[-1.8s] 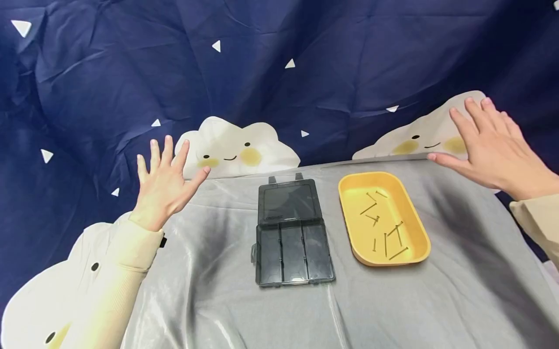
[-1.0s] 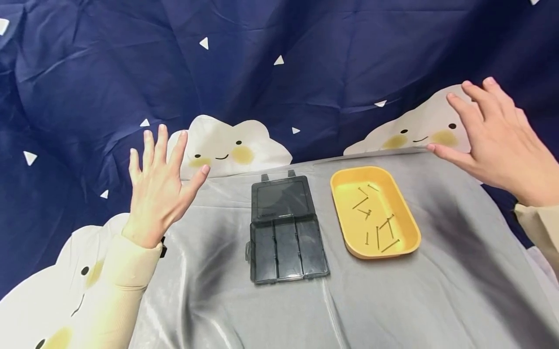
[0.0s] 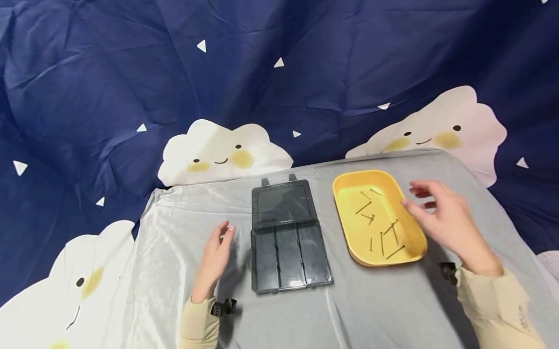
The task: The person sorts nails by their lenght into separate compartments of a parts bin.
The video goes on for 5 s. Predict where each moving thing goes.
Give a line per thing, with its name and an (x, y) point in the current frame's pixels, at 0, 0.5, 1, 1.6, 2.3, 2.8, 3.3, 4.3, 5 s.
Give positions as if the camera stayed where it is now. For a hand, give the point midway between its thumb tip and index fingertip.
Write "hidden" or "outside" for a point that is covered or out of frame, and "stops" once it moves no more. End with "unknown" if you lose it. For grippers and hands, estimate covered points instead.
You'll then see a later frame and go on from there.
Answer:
long dark nail: (382, 244) (382, 244) hidden hidden (374, 239) (374, 239) (375, 232) (378, 219) (355, 212)
left hand: (238, 222) (259, 243) (261, 249) (262, 246) stops
right hand: (412, 193) (390, 227) (388, 236) (388, 239) (387, 242) (385, 245) (383, 238) (383, 221) (361, 215)

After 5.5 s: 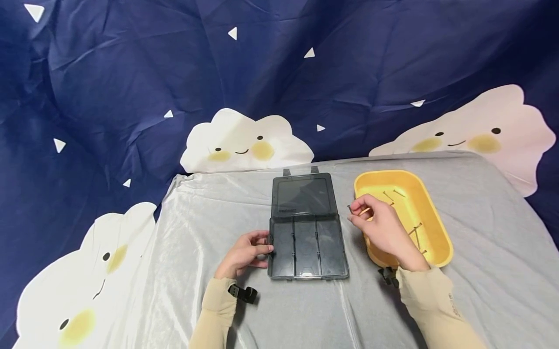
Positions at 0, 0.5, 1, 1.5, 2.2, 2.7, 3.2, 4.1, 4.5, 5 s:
long dark nail: (351, 210) (322, 219) (308, 222) (303, 226) (302, 233) stops
right hand: (357, 214) (330, 221) (317, 225) (311, 225) (316, 219) (326, 216) (354, 202) (388, 199) (391, 208) (391, 210)

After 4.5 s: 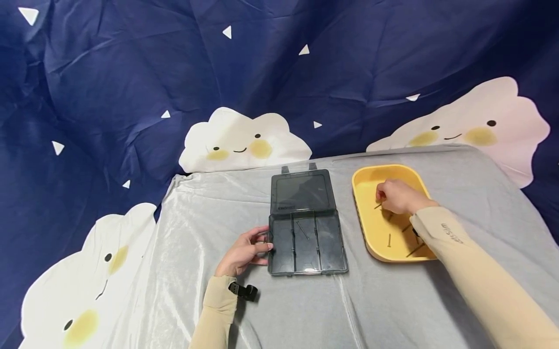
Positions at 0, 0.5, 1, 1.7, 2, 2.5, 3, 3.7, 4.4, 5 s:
long dark nail: (380, 205) (379, 205) (377, 204) (377, 205) (379, 204) (383, 199) (384, 195) (384, 194) (381, 191) (377, 193)

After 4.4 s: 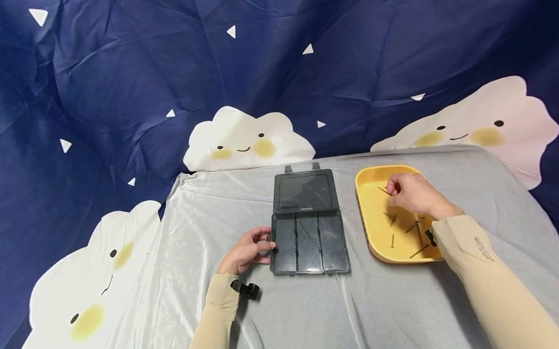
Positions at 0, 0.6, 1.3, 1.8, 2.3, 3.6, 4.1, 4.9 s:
long dark nail: (384, 191) (380, 193) (363, 195) (350, 198) (330, 210) (307, 239) (306, 246) (306, 246)
right hand: (396, 198) (393, 198) (373, 200) (358, 203) (339, 215) (315, 239) (316, 236) (339, 226)

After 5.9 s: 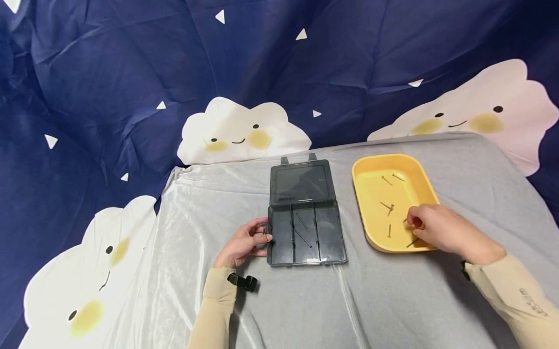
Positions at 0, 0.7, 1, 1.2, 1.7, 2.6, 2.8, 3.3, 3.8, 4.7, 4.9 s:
long dark nail: (414, 241) (414, 241) (409, 243) (403, 237) (394, 230) (394, 230) (394, 229) (394, 223) (393, 218) (387, 209) (383, 208)
right hand: (418, 228) (419, 234) (417, 235) (415, 234) (408, 231) (410, 233) (410, 233) (408, 229) (405, 224) (400, 214) (395, 212)

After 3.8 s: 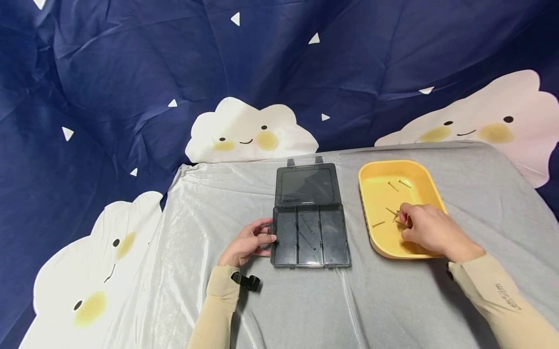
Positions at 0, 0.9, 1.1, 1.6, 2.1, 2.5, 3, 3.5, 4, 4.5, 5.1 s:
long dark nail: (400, 223) (394, 214) (390, 212) (376, 210) (358, 209) (341, 214) (320, 231) (310, 246) (309, 250) stops
right hand: (411, 230) (407, 220) (402, 217) (388, 216) (366, 215) (350, 220) (328, 236) (319, 249) (319, 250) (321, 247) (337, 237)

